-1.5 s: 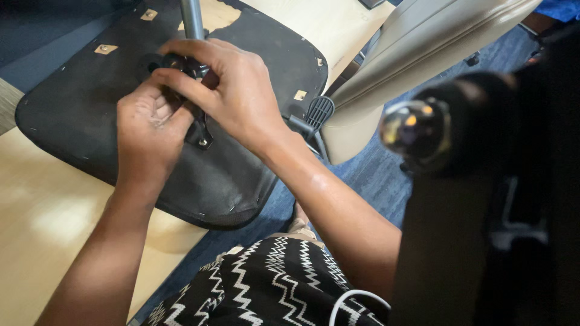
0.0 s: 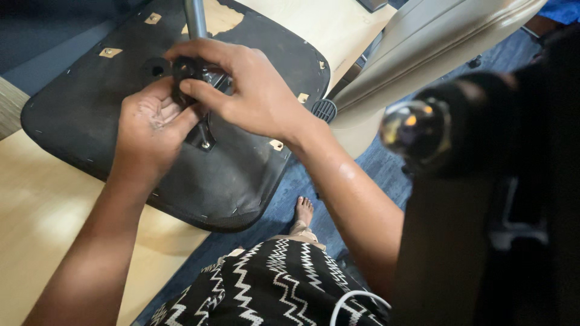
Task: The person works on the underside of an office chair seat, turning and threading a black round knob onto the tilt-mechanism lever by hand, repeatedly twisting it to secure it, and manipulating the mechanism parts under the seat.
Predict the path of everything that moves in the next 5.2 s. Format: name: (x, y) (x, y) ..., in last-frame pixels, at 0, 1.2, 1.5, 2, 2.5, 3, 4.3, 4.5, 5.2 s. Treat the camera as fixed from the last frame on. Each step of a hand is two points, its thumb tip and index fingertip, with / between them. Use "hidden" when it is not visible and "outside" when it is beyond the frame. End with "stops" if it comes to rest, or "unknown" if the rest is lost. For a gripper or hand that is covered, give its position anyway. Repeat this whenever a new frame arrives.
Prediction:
glossy black round knob handle: (186, 77) (184, 69) (185, 67) (185, 70) (176, 70) (197, 75) (183, 72) (182, 78) (194, 75)
left hand: (202, 108)/(202, 83) (197, 109)/(184, 84) (204, 114)/(182, 90) (192, 107)/(186, 82) (192, 110)/(177, 83) (202, 115)/(195, 99) (194, 112)/(183, 89) (198, 112)/(193, 98) (195, 117)/(202, 98)
right hand: (187, 86)/(177, 53) (180, 79)/(173, 47) (168, 76)/(180, 43) (187, 73)/(166, 45) (171, 87)/(168, 49) (181, 86)/(193, 61) (178, 83)/(170, 47) (171, 94)/(187, 57) (174, 87)/(180, 57)

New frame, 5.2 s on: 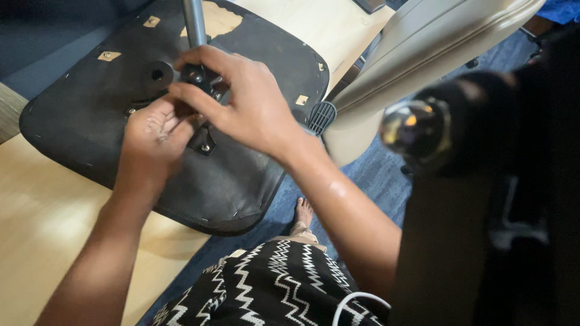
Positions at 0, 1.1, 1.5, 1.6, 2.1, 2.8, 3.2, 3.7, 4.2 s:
glossy black round knob handle: (194, 78) (173, 74) (181, 84) (184, 87) (185, 80) (180, 78) (186, 81) (180, 77) (184, 80)
left hand: (195, 119)/(202, 101) (195, 112)/(192, 93) (208, 119)/(200, 91) (201, 116)/(191, 94) (198, 118)/(200, 93) (202, 121)/(196, 85) (201, 112)/(204, 99) (194, 113)/(185, 92) (203, 119)/(204, 92)
right hand: (175, 91)/(180, 60) (165, 90)/(180, 51) (176, 98)/(162, 62) (165, 99)/(160, 63) (175, 94)/(170, 56) (181, 90)/(179, 51) (168, 93)/(184, 40) (158, 88)/(182, 57) (176, 86)/(160, 58)

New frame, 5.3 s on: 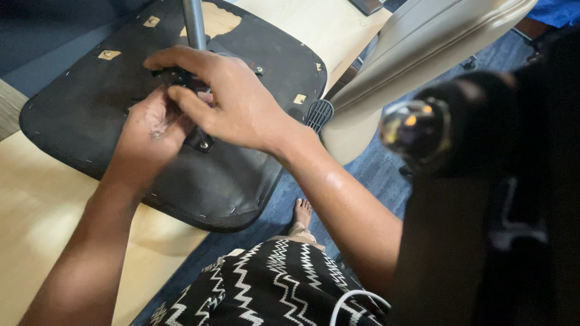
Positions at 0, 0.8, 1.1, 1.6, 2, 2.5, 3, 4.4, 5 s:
left hand: (198, 114)/(205, 97) (192, 107)/(187, 87) (194, 111)/(201, 89) (193, 112)/(197, 93) (197, 111)/(191, 88) (199, 116)/(204, 87) (191, 113)/(198, 91) (191, 114)/(163, 67) (197, 119)/(172, 69)
right hand: (171, 93)/(156, 58) (156, 91)/(160, 56) (169, 94)/(159, 60) (167, 91)/(185, 63) (162, 89)/(174, 55) (168, 99)/(164, 60) (177, 87)/(161, 50) (172, 91)/(166, 53) (172, 94)/(178, 54)

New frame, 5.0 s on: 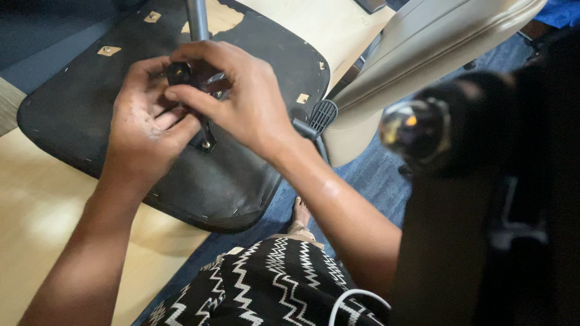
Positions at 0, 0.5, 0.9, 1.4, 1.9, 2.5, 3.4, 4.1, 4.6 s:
glossy black round knob handle: (179, 76) (184, 81) (176, 79) (190, 86) (190, 80) (179, 84) (204, 79) (187, 80) (179, 91)
left hand: (198, 117)/(174, 67) (191, 111)/(170, 66) (192, 109)/(160, 77) (199, 120)/(171, 76) (186, 114)/(168, 80) (190, 111)/(189, 81) (200, 116)/(197, 96) (197, 110)/(179, 78) (199, 114)/(174, 78)
right hand: (174, 92)/(180, 52) (174, 94)/(170, 62) (162, 94)/(179, 59) (178, 96)/(178, 65) (180, 91)/(176, 57) (188, 89)/(176, 54) (180, 90)/(203, 65) (171, 91)/(177, 60) (160, 104)/(188, 68)

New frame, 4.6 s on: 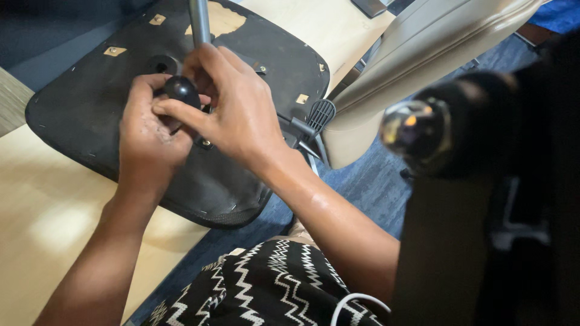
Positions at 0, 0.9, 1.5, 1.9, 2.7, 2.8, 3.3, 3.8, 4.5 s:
glossy black round knob handle: (182, 92) (187, 86) (188, 86) (187, 83) (195, 82) (186, 79) (194, 78) (189, 78) (172, 90)
left hand: (201, 115)/(177, 80) (205, 123)/(178, 70) (201, 114)/(167, 66) (202, 123)/(170, 68) (200, 112)/(171, 67) (194, 112)/(166, 66) (199, 110)/(165, 64) (197, 115)/(177, 71) (199, 109)/(164, 72)
right hand: (163, 106)/(191, 70) (170, 100)/(167, 70) (173, 98)/(175, 64) (179, 96)/(168, 56) (183, 104)/(191, 65) (191, 94)/(184, 53) (178, 94)/(194, 54) (187, 89)/(177, 52) (170, 98)/(147, 56)

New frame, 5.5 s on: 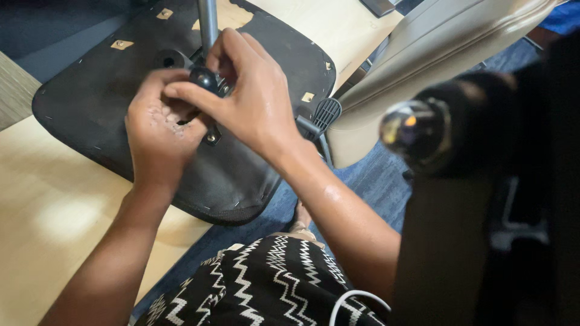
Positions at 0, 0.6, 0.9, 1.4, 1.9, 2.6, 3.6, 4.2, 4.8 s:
glossy black round knob handle: (203, 81) (210, 82) (211, 81) (200, 76) (198, 77) (213, 78) (209, 75) (216, 85) (215, 92)
left hand: (210, 107)/(190, 77) (222, 109)/(206, 90) (208, 117)/(210, 86) (207, 107)/(180, 60) (211, 105)/(182, 73) (222, 105)/(192, 71) (215, 107)/(189, 69) (216, 111)/(209, 81) (220, 116)/(192, 68)
right hand: (174, 88)/(217, 64) (178, 88)/(225, 66) (193, 90)/(189, 60) (196, 95)/(193, 52) (187, 96)/(213, 62) (190, 88)/(232, 65) (203, 83)/(192, 47) (205, 97)/(199, 65) (211, 101)/(197, 72)

